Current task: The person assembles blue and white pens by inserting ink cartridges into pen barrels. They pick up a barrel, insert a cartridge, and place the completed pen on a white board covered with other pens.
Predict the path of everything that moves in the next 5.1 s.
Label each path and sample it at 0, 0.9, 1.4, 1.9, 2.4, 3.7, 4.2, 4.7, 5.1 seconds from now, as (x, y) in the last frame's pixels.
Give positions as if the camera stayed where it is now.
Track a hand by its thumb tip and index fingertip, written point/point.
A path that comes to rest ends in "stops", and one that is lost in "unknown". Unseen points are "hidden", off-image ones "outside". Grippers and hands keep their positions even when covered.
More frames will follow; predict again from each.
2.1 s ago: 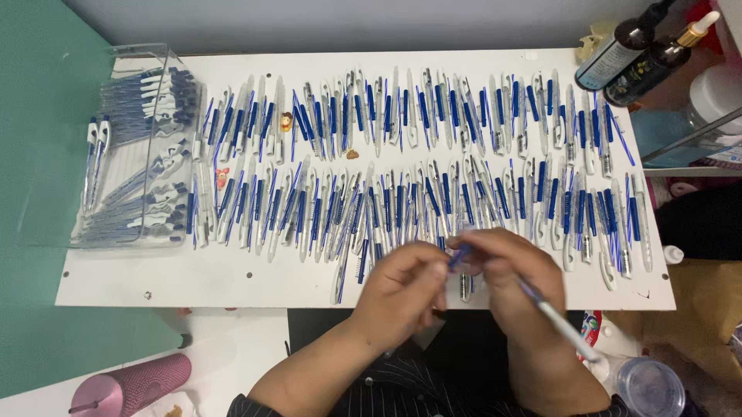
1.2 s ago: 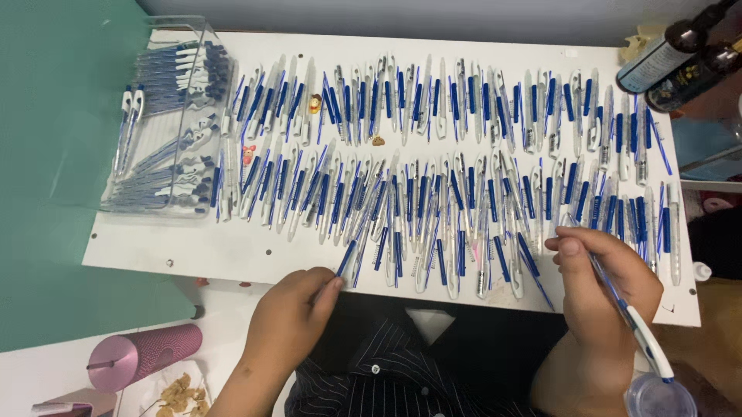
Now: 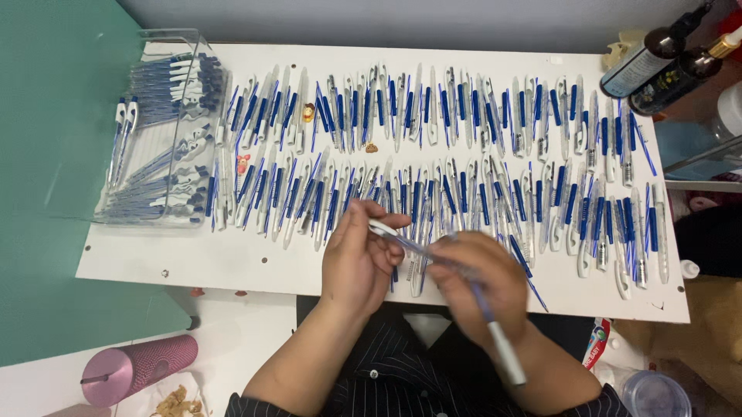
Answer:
blue and white pen: (487, 313) (669, 295) (619, 315) (494, 334) (519, 317) (526, 314) (520, 302) (519, 300) (538, 314)
clear pen barrel with white clip: (415, 247) (567, 263) (533, 295) (447, 326) hidden hidden hidden hidden (473, 288)
blue ink cartridge: (415, 247) (430, 251) (421, 284) (383, 300) (333, 265) (334, 261) (343, 251) stops
left hand: (355, 204)/(379, 215) (400, 267)/(417, 267) (419, 290)/(437, 293) (397, 303)/(407, 305) (332, 274)/(329, 266) (340, 279)/(324, 265) (354, 291)/(335, 259) (352, 284)/(343, 257) (368, 292)/(366, 264)
right hand: (429, 269)/(432, 249) (598, 243)/(610, 227) (532, 259)/(531, 260) (429, 301)/(426, 288) (467, 258)/(473, 260) (481, 247)/(485, 244) (481, 245)/(483, 240) (480, 243)/(484, 240) (482, 273)/(479, 251)

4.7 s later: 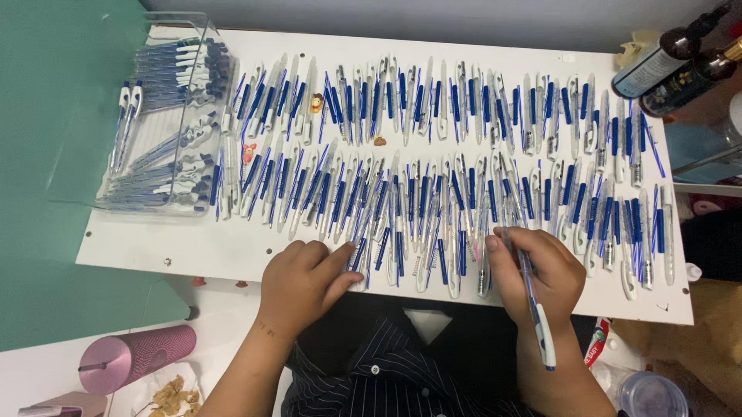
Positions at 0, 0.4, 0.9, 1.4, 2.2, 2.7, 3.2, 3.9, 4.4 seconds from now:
blue and white pen: (531, 292) (551, 305) (557, 278) (599, 272) (619, 276) (719, 264) (692, 260) (722, 271) (556, 218)
clear pen barrel with white clip: hidden (485, 279) (451, 244) (315, 230) (340, 251) (340, 251) (340, 251) (340, 251) hidden
clear pen barrel with white clip: hidden hidden hidden hidden hidden hidden (148, 162) (383, 150) (436, 167)
left hand: (360, 273)/(351, 246) (378, 280)/(378, 252) (422, 286)/(440, 263) (302, 261)/(299, 243) (330, 256)/(317, 245) (184, 167)/(165, 141) (192, 167)/(158, 168) (396, 128)/(418, 152) (440, 170)/(463, 144)
right hand: (492, 235)/(496, 231) (496, 264)/(492, 242) (491, 236)/(486, 220) (552, 220)/(561, 204) (586, 215)/(591, 208) (701, 210)/(699, 205) (670, 208)/(668, 207) (712, 202)/(734, 149) (496, 184)/(494, 158)

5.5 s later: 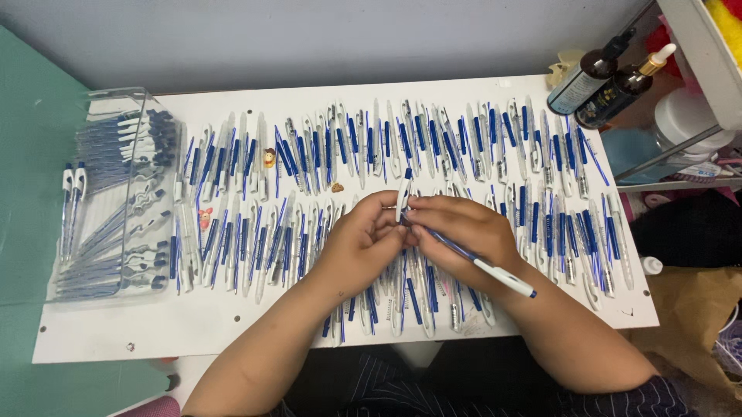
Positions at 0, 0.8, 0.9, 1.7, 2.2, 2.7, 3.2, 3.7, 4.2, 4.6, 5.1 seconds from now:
blue and white pen: (470, 256) (495, 221) (490, 223) (484, 227) (483, 245) (463, 250) (456, 261) (473, 221) (474, 227) (486, 227) (456, 266)
clear pen barrel with white clip: (399, 222) (395, 236) (396, 237) (387, 252) (371, 232) (381, 231) (381, 233) (387, 249) (389, 281) (373, 253) (372, 251)
blue pen plunger: (408, 175) (437, 206) (434, 210) (430, 205) (405, 171) (412, 177) (409, 183) (422, 215) (422, 228) (397, 205) (393, 199)
left hand: (394, 233)/(403, 198) (405, 219)/(424, 210) (405, 228)/(424, 219) (418, 255)/(436, 208) (388, 241)/(405, 178) (391, 238)/(415, 184) (388, 237)/(412, 190) (399, 248)/(430, 196) (406, 246)/(426, 236) (386, 206)/(399, 223) (381, 203)/(391, 216)
right hand: (415, 231)/(408, 217) (448, 179)/(439, 190) (447, 182)/(437, 194) (449, 185)/(436, 196) (443, 221)/(415, 196) (420, 227)/(411, 213) (412, 228)/(402, 214) (432, 192)/(416, 191) (434, 203)/(415, 220) (466, 187)/(420, 179) (402, 250)/(401, 243)

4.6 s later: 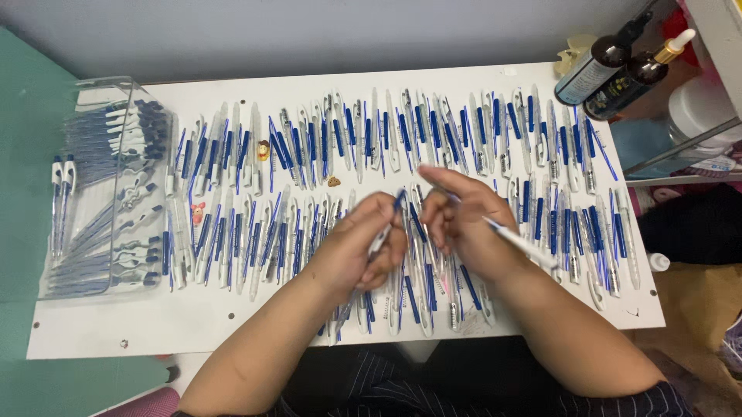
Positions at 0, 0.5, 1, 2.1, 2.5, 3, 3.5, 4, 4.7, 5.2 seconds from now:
blue and white pen: (493, 226) (460, 266) (453, 270) (487, 240) (493, 259) (529, 292) (467, 331) (505, 301) (640, 264) (525, 300)
clear pen barrel with white clip: (373, 251) (372, 248) (375, 246) (290, 216) (255, 347) (280, 333) (312, 315) (435, 247) (551, 200) (484, 282)
blue pen plunger: (399, 200) (395, 194) (395, 194) (356, 190) (280, 295) (294, 300) stops
blue ink cartridge: hidden hidden hidden hidden hidden hidden (312, 315) (422, 249) (437, 262) (410, 284)
left hand: (387, 201)/(401, 219) (382, 198)/(393, 212) (380, 203)/(395, 215) (329, 202)/(332, 189) (273, 322)/(269, 306) (299, 324)/(285, 318) (269, 242)/(286, 229) (367, 250)/(381, 247) (407, 291)/(425, 289) (405, 298)/(420, 290)
right hand: (473, 184)/(423, 173) (404, 249)/(403, 241) (400, 248)/(395, 239) (429, 208)/(427, 201) (440, 213)/(442, 206) (483, 228)/(483, 220) (410, 283)/(387, 263) (443, 258)/(439, 236) (595, 180)/(571, 170) (421, 280)/(421, 261)

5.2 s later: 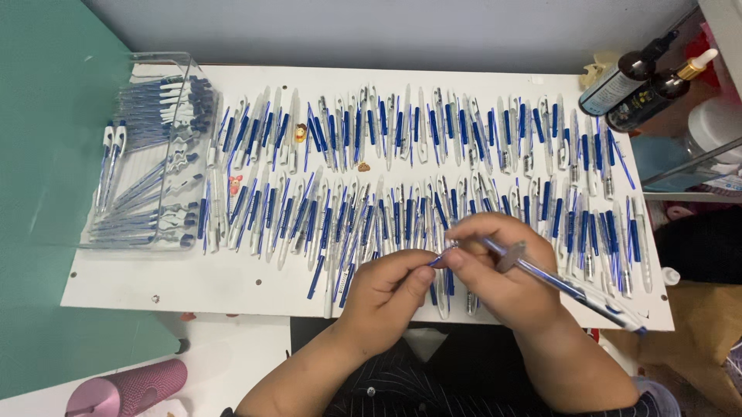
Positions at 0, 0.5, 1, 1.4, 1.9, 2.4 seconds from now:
blue and white pen: (545, 278) (511, 299) (568, 295) (579, 300) (575, 311) (570, 319)
clear pen barrel with white clip: (507, 261) (473, 279) (534, 259) (555, 258) (557, 263) (553, 269)
blue ink cartridge: (436, 259) (389, 283) (301, 274) (289, 284) (298, 268) (308, 260)
left hand: (430, 272)/(443, 268) (420, 293)/(427, 288) (299, 287)/(298, 277) (292, 284)/(288, 259) (295, 288)/(297, 277) (302, 284)/(302, 274)
right hand: (446, 256)/(448, 238) (428, 287)/(428, 277) (493, 246)/(496, 236) (514, 248)/(517, 234) (516, 246)/(528, 234) (519, 248)/(527, 239)

